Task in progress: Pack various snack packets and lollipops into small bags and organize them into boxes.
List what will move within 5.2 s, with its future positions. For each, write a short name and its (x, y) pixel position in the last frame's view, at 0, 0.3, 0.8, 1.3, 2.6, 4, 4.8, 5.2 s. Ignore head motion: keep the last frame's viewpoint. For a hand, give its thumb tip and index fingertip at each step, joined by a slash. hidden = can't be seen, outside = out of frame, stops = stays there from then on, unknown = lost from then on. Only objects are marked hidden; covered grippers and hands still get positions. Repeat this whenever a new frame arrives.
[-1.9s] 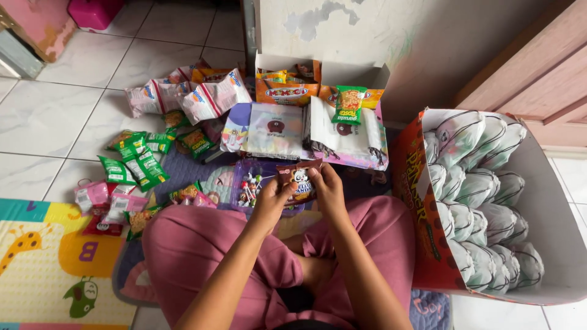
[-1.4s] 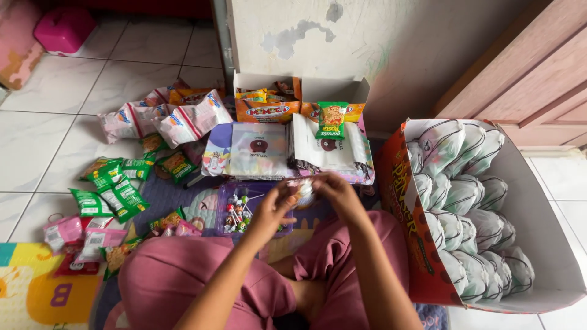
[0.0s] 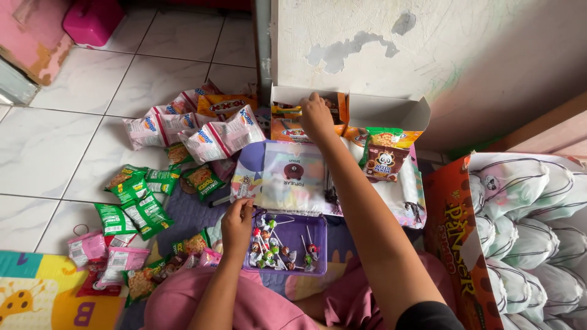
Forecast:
small orange Momogi snack packet: hidden (289, 136) (305, 246) (309, 260) (343, 285) (377, 189) (381, 194) (381, 194)
left hand: (252, 203)/(254, 202) (251, 204)/(251, 200) (302, 244)/(297, 219) (311, 264)/(311, 240) (315, 273)/(311, 295) (253, 242)/(244, 251) (256, 232)/(246, 244) (256, 234)/(246, 244)
right hand: (301, 120)/(303, 109) (303, 149)/(304, 148) (347, 239)/(338, 237) (331, 239)/(335, 251) (378, 259)/(362, 275) (389, 180)/(390, 189) (282, 228)/(282, 226) (277, 229)/(277, 228)

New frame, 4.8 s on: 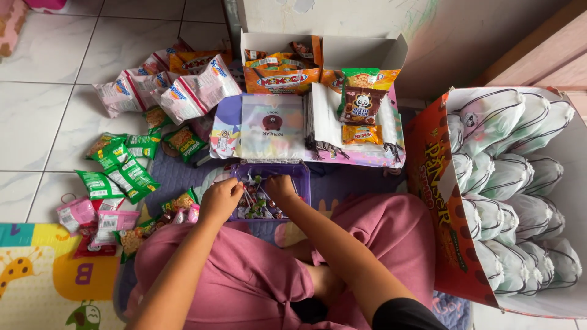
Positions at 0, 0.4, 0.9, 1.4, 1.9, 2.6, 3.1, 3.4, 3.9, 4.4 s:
green Garuda Rosta snack packet: (360, 80) (360, 80) (360, 80) (360, 80) (355, 78) (297, 152) (293, 164) (285, 159) (287, 151) (296, 152)
green-wrapped lollipop: hidden hidden (339, 130) (338, 116) stops
translucent drawstring bag with bear print: (272, 126) (272, 126) (272, 126) (272, 126) (272, 126) (265, 128) (248, 128) (243, 127) (241, 127) (248, 128)
left hand: (242, 182)/(234, 194) (242, 184)/(233, 194) (231, 172)/(227, 180) (258, 176)/(261, 162) (262, 164)/(266, 151) (265, 161)/(266, 157) (263, 158)/(267, 151) (265, 162)/(268, 150) (265, 164)/(269, 146) (266, 168)/(277, 154)
right hand: (272, 184)/(272, 182) (267, 185)/(266, 184) (344, 153)/(351, 153) (371, 82)/(375, 67) (359, 80)/(360, 67) (301, 137)/(294, 126) (279, 151)/(276, 149) (277, 140)/(281, 132) (286, 140)/(286, 136) (301, 166)/(303, 163)

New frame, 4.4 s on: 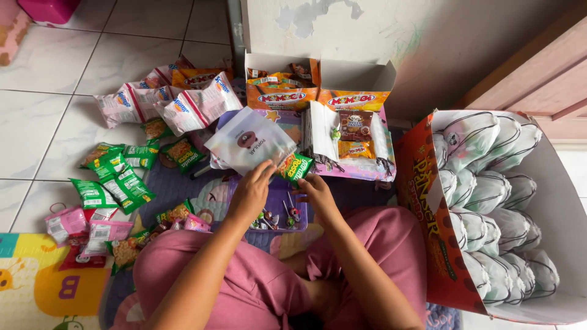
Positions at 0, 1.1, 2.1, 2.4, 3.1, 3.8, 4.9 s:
small orange Momogi snack packet: (355, 149) (355, 149) (355, 149) (355, 149) (355, 149) (354, 147) (299, 190)
green Garuda Rosta snack packet: (293, 167) (277, 207) (275, 198) (278, 196) (274, 193) (248, 170) (261, 181)
translucent drawstring bag with bear print: (249, 142) (280, 212) (284, 209) (286, 208) (285, 206) (269, 177) (279, 192)
left hand: (265, 181)/(276, 167) (247, 193)/(255, 190) (260, 190)/(259, 192) (264, 193)/(266, 194) (265, 200)/(265, 192) (248, 179)/(246, 175) (258, 191)/(258, 183)
right hand: (298, 179)/(299, 177) (312, 218)/(310, 214) (335, 226)/(332, 222) (336, 228)/(332, 223) (317, 197)/(312, 191) (374, 146)/(378, 147) (316, 191)/(312, 170)

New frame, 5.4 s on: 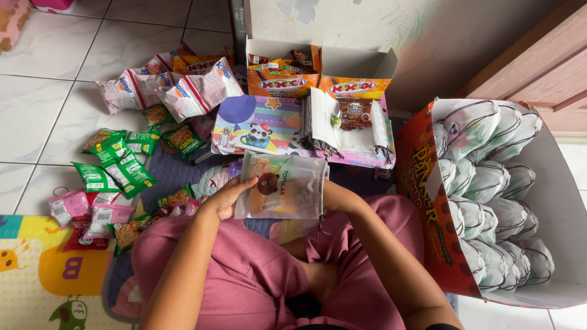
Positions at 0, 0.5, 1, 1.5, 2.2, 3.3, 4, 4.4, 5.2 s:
brown Hello Panda snack packet: (356, 114) (356, 114) (356, 114) (356, 114) (356, 114) (361, 112) (342, 156) (313, 183) (279, 183)
small orange Momogi snack packet: (273, 201) (264, 199) (260, 202) (257, 193) hidden (256, 153) (256, 155) (263, 162) hidden
green Garuda Rosta snack packet: (268, 174) (270, 172) (272, 174) (261, 162) (260, 199) (264, 177) (266, 182) (270, 193) hidden
translucent drawstring bag with bear print: (280, 186) (281, 184) (284, 187) (280, 175) (274, 197) (277, 169) (278, 172) (287, 185) (288, 189)
left hand: (259, 180)/(262, 175) (257, 177)/(260, 171) (259, 182)/(263, 173) (254, 170)/(255, 170) (235, 170)/(262, 185) (247, 166)/(253, 160) (248, 168)/(253, 160) (256, 177)/(259, 169) (251, 171)/(267, 175)
right hand: (298, 202)/(290, 190) (303, 202)/(297, 193) (289, 200)/(284, 196) (321, 166)/(314, 159) (303, 223)/(288, 228) (367, 105)/(368, 98) (345, 165)/(343, 149) (326, 175)/(324, 170) (317, 184)/(312, 171)

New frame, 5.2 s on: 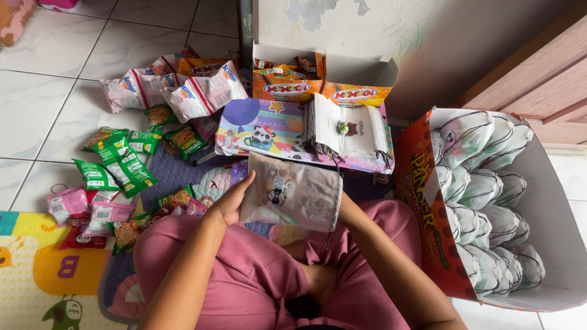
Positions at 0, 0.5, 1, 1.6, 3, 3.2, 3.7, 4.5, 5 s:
brown Hello Panda snack packet: (281, 186) (272, 187) (271, 184) (265, 178) (258, 168) (259, 170) stops
green-wrapped lollipop: (342, 127) (342, 127) (342, 127) (342, 127) (310, 176) (300, 185) hidden hidden hidden
translucent drawstring bag with bear print: (291, 192) (290, 197) (289, 194) (286, 190) (277, 178) (278, 179) stops
left hand: (256, 173)/(270, 178) (257, 184)/(266, 182) (263, 183)/(261, 166) (262, 180)/(259, 165) (256, 169)/(249, 162) (255, 170)/(249, 162) (255, 170)/(251, 165) stops
right hand: (319, 188)/(314, 175) (357, 213)/(350, 202) (357, 214)/(349, 204) (324, 171)/(314, 162) (308, 177)/(310, 170) (300, 189)/(294, 187) (289, 199)/(295, 185) (279, 198)/(282, 186) (294, 196)/(287, 197)

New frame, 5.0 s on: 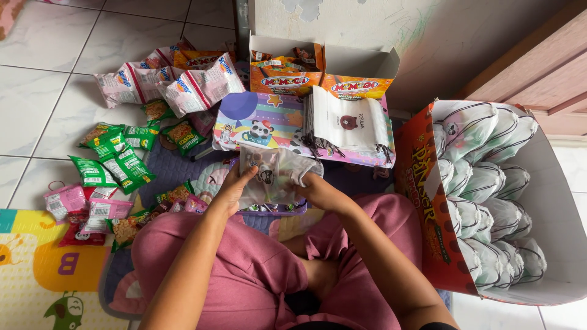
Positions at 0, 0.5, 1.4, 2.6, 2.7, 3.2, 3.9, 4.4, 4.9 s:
green Garuda Rosta snack packet: hidden (275, 161) (279, 140) (279, 123) stops
translucent drawstring bag with bear print: (278, 176) (273, 164) (269, 137) stops
left hand: (257, 164)/(253, 158) (251, 157)/(244, 152) (243, 158)/(218, 141) (260, 181)/(266, 156) (261, 180)/(266, 159) (246, 181)/(249, 153) (252, 182)/(247, 177) (239, 178)/(236, 178) (210, 174)/(211, 172)
right hand: (293, 188)/(287, 189) (300, 181)/(288, 165) (299, 122)/(299, 122) (283, 173)/(269, 154) (283, 171)/(270, 154) (284, 185)/(271, 158) (303, 175)/(307, 169) (312, 181)/(311, 182) (321, 177)/(321, 178)

